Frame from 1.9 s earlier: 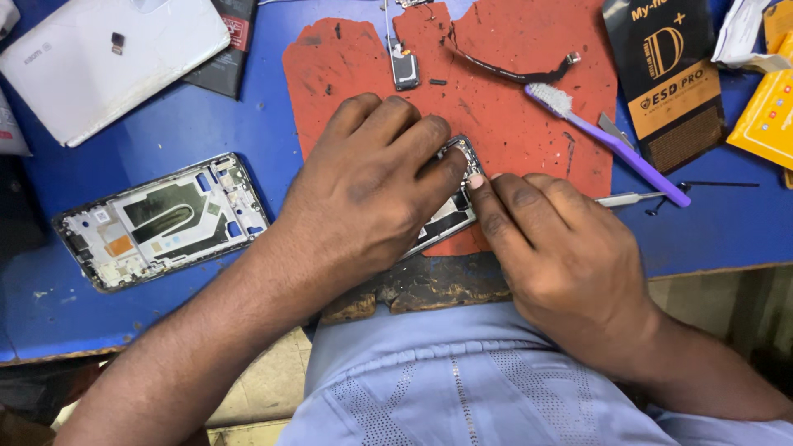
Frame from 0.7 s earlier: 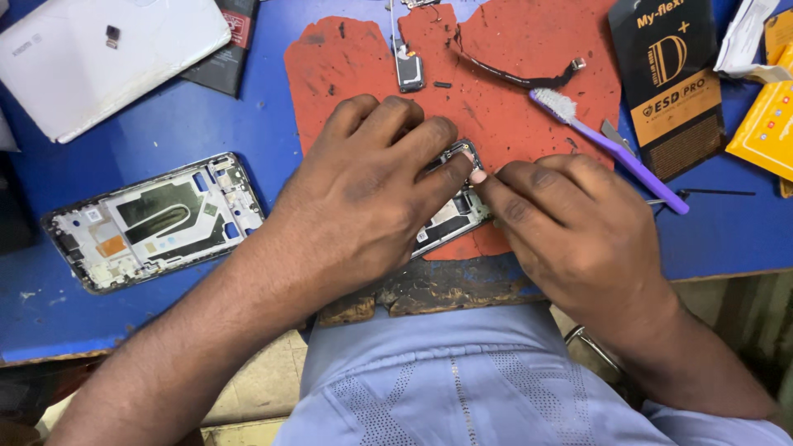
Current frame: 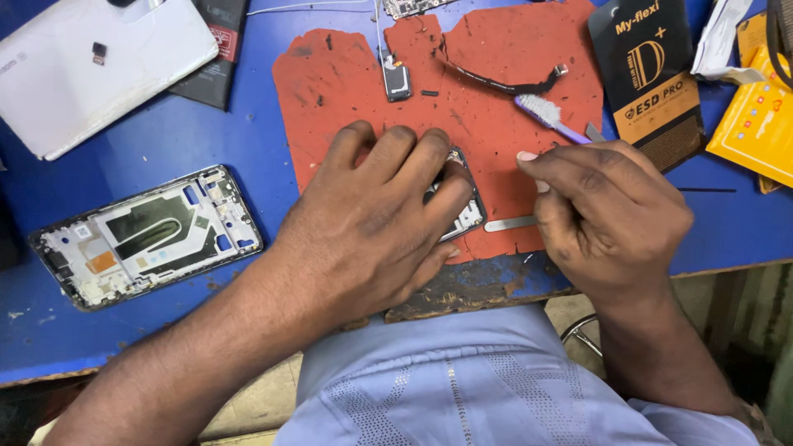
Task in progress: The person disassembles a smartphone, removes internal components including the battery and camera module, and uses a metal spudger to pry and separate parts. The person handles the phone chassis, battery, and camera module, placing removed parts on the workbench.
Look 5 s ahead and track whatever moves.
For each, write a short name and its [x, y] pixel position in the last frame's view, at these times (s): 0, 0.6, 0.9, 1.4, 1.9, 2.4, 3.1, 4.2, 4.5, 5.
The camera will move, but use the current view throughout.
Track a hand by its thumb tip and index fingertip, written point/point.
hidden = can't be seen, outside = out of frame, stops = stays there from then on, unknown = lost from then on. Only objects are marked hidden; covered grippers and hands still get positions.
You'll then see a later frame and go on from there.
open phone chassis with copper plate: [461, 211] [457, 213] [458, 212] [440, 206] [422, 225] [421, 209] [416, 208] [432, 205] [429, 204] [420, 201]
left hand: [446, 244]/[450, 181] [433, 263]/[452, 176] [432, 261]/[459, 170] [421, 214]/[423, 155] [407, 193]/[396, 164] [403, 190]/[394, 159] [398, 169]/[400, 147] [425, 161]/[418, 142] [415, 165]/[418, 150] [383, 221]/[401, 156]
right hand: [541, 170]/[532, 158] [550, 167]/[539, 152] [548, 168]/[538, 153] [539, 176]/[524, 159] [473, 197]/[450, 170] [501, 205]/[479, 168] [511, 200]/[485, 162] [487, 203]/[465, 169] stops

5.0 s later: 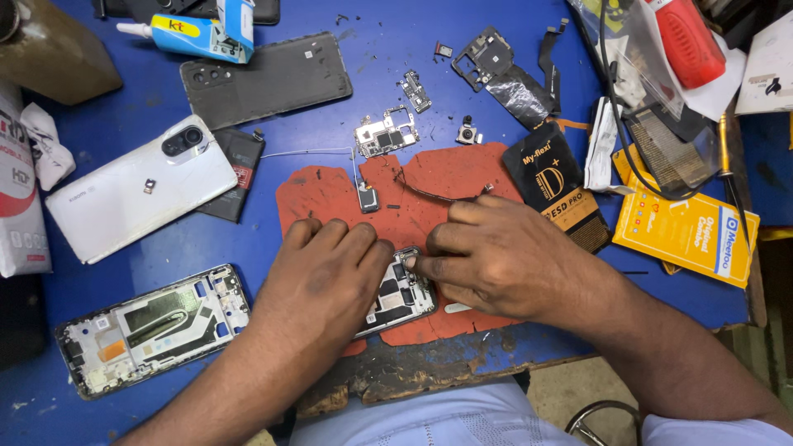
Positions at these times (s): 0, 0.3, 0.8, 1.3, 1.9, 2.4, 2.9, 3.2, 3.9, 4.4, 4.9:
open phone chassis with copper plate: [392, 297] [383, 298] [367, 297] [357, 297] [353, 299] [347, 298] [332, 301] [325, 304] [342, 298] [358, 296] [396, 302]
left hand: [365, 315]/[376, 265] [360, 284]/[365, 267] [338, 288]/[356, 269] [324, 286]/[346, 262] [319, 288]/[340, 267] [335, 286]/[340, 262] [321, 260]/[320, 250] [312, 257]/[315, 239] [334, 262]/[340, 246] [350, 281]/[359, 260] [374, 312]/[402, 275]
right hand: [442, 293]/[420, 270] [443, 292]/[421, 269] [448, 293]/[422, 268] [448, 295]/[422, 268] [448, 295]/[422, 270] [449, 288]/[418, 265] [447, 282]/[421, 265] [455, 267]/[429, 258] [479, 211]/[463, 202] [465, 251]/[437, 237] [452, 275]/[428, 255]

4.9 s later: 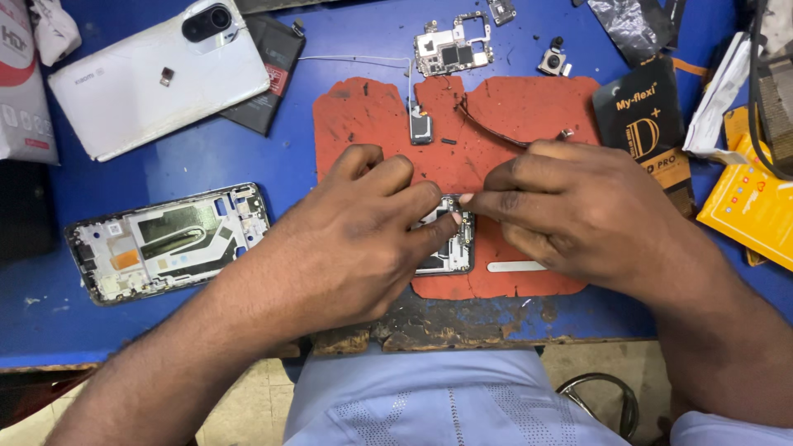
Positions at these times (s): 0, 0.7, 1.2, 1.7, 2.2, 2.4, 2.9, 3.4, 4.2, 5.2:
open phone chassis with copper plate: [444, 250] [445, 252] [445, 252] [439, 252] [384, 252] [384, 252] [426, 247] [438, 235] [440, 223] [426, 213]
left hand: [413, 258]/[449, 221] [410, 260]/[449, 225] [413, 260]/[445, 224] [394, 287]/[438, 225] [365, 132]/[394, 116] [353, 110]/[402, 77] [407, 199]/[415, 193] [422, 198]/[424, 191] [432, 266]/[433, 187] [409, 260]/[420, 170]
right hand: [503, 228]/[480, 202] [493, 252]/[474, 212] [513, 225]/[484, 199] [492, 261]/[458, 213] [550, 139]/[533, 122] [574, 104]/[561, 97] [608, 89]/[601, 74] [538, 151]/[537, 131] [535, 156]/[529, 133] [575, 108]/[579, 88]

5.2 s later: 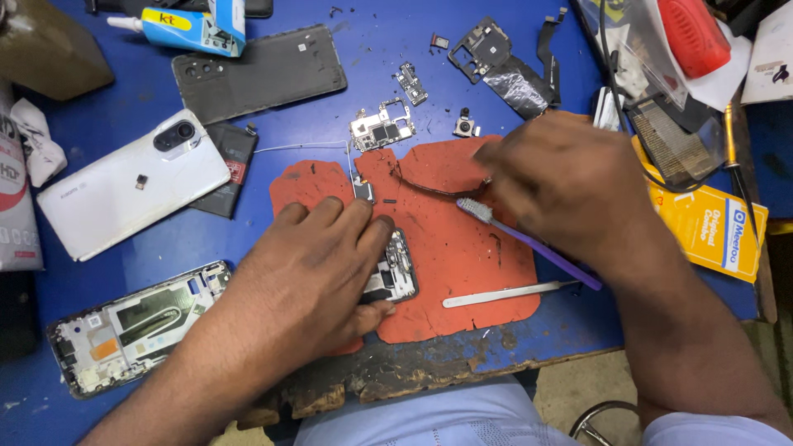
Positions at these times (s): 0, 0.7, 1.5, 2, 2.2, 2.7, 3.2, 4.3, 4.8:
open phone chassis with copper plate: [384, 278] [384, 287] [386, 287] [343, 298] [343, 298] [343, 298] [343, 298] [343, 298] [386, 292]
small black speaker module with white cable: [362, 191] [362, 191] [362, 191] [362, 191] [361, 197] [359, 211] [395, 246] [408, 304] [408, 293]
left hand: [376, 323]/[374, 241] [379, 331]/[370, 259] [371, 297]/[350, 269] [336, 212]/[344, 185] [357, 215]/[350, 170] [357, 214]/[353, 198] [391, 243]/[385, 233] [394, 232]/[401, 207] [387, 256]/[399, 226]
right hand: [491, 174]/[488, 159] [461, 210]/[457, 192] [471, 197]/[464, 182] [466, 171]/[466, 166] [462, 178]/[460, 173] [455, 198]/[446, 185] [425, 251]/[424, 242] [420, 314]/[422, 305] [417, 312]/[419, 296]

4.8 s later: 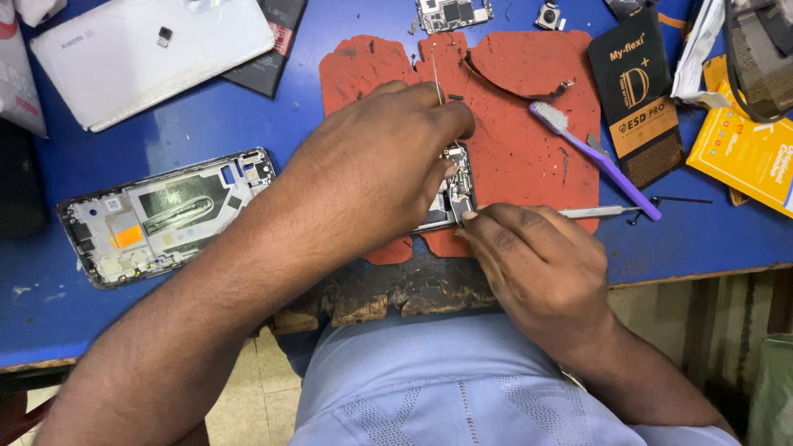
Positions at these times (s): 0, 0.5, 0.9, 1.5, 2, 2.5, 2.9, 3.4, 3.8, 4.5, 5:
left hand: [440, 163]/[459, 127] [438, 191]/[463, 132] [432, 181]/[464, 128] [435, 184]/[464, 131] [436, 183]/[465, 129] [440, 192]/[465, 130] [443, 193]/[466, 132] [438, 187]/[466, 130] [437, 179]/[465, 127] [433, 178]/[465, 129] [441, 179]/[463, 125]
right hand: [465, 233]/[475, 215] [468, 229]/[477, 213] [478, 232]/[473, 214] [485, 236]/[474, 213] [475, 228]/[478, 214] [479, 228]/[482, 213] [478, 228]/[478, 211] [478, 224]/[486, 215] [478, 229]/[481, 214] [464, 221]/[481, 214] [463, 223]/[481, 212]

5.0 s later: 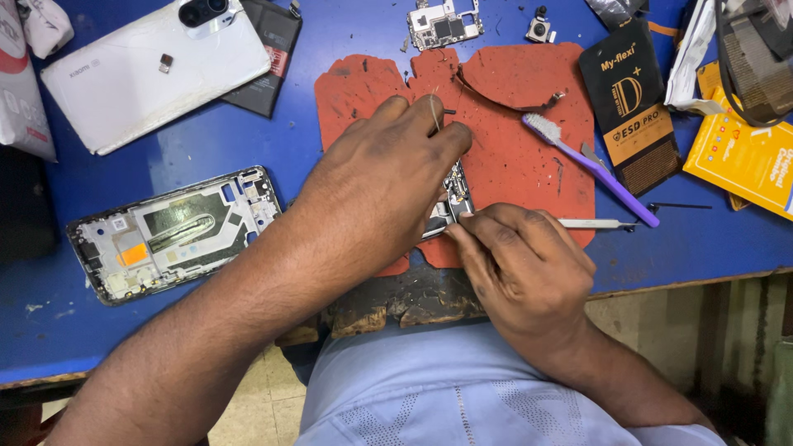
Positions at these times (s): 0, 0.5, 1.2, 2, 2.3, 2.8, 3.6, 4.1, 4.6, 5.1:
open phone chassis with copper plate: [441, 208] [446, 208] [454, 203] [455, 198] [443, 202] [410, 197] [368, 207] [365, 213] stops
small black speaker module with white cable: [460, 211] [460, 210] [459, 214] [450, 219] stops
metal tweezers (prying tool): [579, 223] [579, 223] [579, 223] [579, 223] [579, 223] [543, 223] [577, 248] [563, 235] [543, 167] [541, 156]
left hand: [434, 188]/[453, 135] [441, 196]/[456, 138] [442, 183]/[460, 138] [447, 199]/[464, 142] [436, 220]/[471, 140] [404, 234]/[396, 192] [419, 259]/[416, 191] [442, 251]/[437, 180] stops
right hand: [457, 230]/[473, 220] [456, 233]/[464, 215] [455, 232]/[465, 220] [461, 237]/[464, 213] [519, 223]/[519, 198] [568, 252]/[550, 213] [536, 242]/[551, 232] [501, 231]/[517, 216] [506, 185]/[516, 173] [508, 176]/[521, 160]

